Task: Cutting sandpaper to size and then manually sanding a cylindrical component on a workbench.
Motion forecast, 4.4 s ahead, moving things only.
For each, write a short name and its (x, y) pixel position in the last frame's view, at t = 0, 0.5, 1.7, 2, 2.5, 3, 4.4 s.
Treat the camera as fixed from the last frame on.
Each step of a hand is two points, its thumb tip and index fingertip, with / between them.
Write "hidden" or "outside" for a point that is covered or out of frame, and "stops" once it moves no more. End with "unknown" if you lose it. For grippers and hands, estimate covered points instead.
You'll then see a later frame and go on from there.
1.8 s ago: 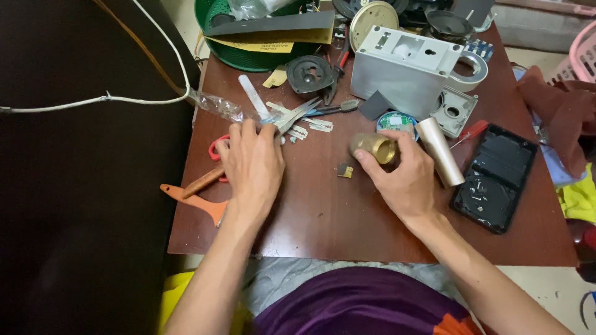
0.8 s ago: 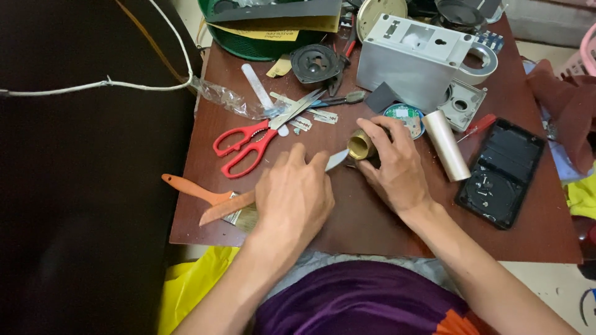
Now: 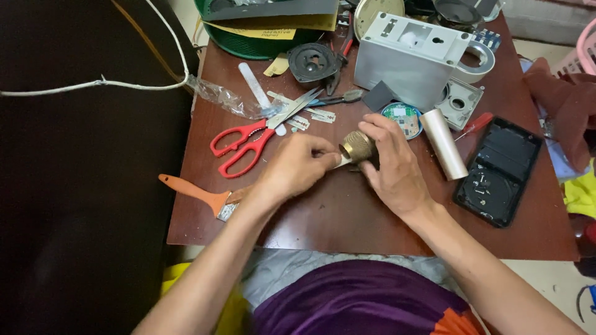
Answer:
wooden-handled knife: (284, 179) (283, 183) (277, 150) (278, 152) (283, 161) (293, 184) (271, 143)
orange-handled paintbrush: (215, 201) (215, 201) (215, 201) (215, 201) (215, 201) (224, 220) (221, 214)
left hand: (332, 158)/(337, 158) (325, 160)/(322, 163) (340, 141)/(327, 148) (347, 150)/(334, 157) (339, 133)/(330, 138) (344, 147)/(339, 149) (334, 129)/(331, 135)
right hand: (364, 163)/(360, 125) (355, 158)/(364, 121) (340, 158)/(356, 132) (342, 155)/(357, 132) (343, 155)/(366, 129) (348, 159)/(367, 131) (338, 161)/(358, 130)

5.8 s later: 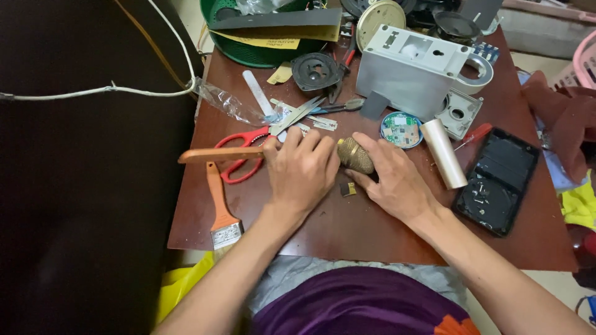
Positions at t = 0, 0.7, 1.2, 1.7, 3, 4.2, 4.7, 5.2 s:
brass cylindrical component: (355, 155) (357, 156) (357, 156) (356, 154) (362, 151) (362, 150) (370, 148) (373, 144)
wooden-handled knife: (261, 153) (263, 156) (267, 154) (267, 156) (280, 160) (282, 164) (290, 157) (297, 155)
left hand: (329, 142)/(325, 155) (336, 152)/(333, 161) (338, 149)/(334, 156) (333, 146)/(328, 149) (341, 149)/(344, 148) (344, 152)/(347, 148) (349, 144)/(352, 138) (358, 142)/(360, 138)
right hand: (349, 174)/(350, 136) (348, 175)/(352, 137) (349, 174)/(356, 137) (350, 171)/(359, 136) (347, 161)/(375, 140) (358, 162)/(373, 146) (363, 160)/(385, 144) (362, 156)/(385, 134)

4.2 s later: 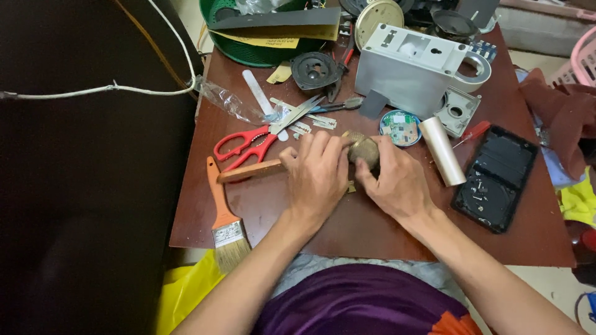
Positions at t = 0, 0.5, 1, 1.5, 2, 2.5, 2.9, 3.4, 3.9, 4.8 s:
brass cylindrical component: (361, 150) (369, 148) (372, 144) stops
wooden-handled knife: (282, 164) (290, 156) (297, 155) (296, 150) (294, 150) stops
left hand: (343, 151)/(346, 147) (348, 143)/(351, 137) (356, 142)/(358, 138) (358, 137)/(357, 135) (353, 136)/(355, 132) (357, 136)/(358, 133) (354, 133)/(354, 131) stops
right hand: (357, 161)/(372, 145) (362, 160)/(384, 143) (361, 156)/(384, 133) (359, 152)/(390, 138) (357, 152)/(380, 127) stops

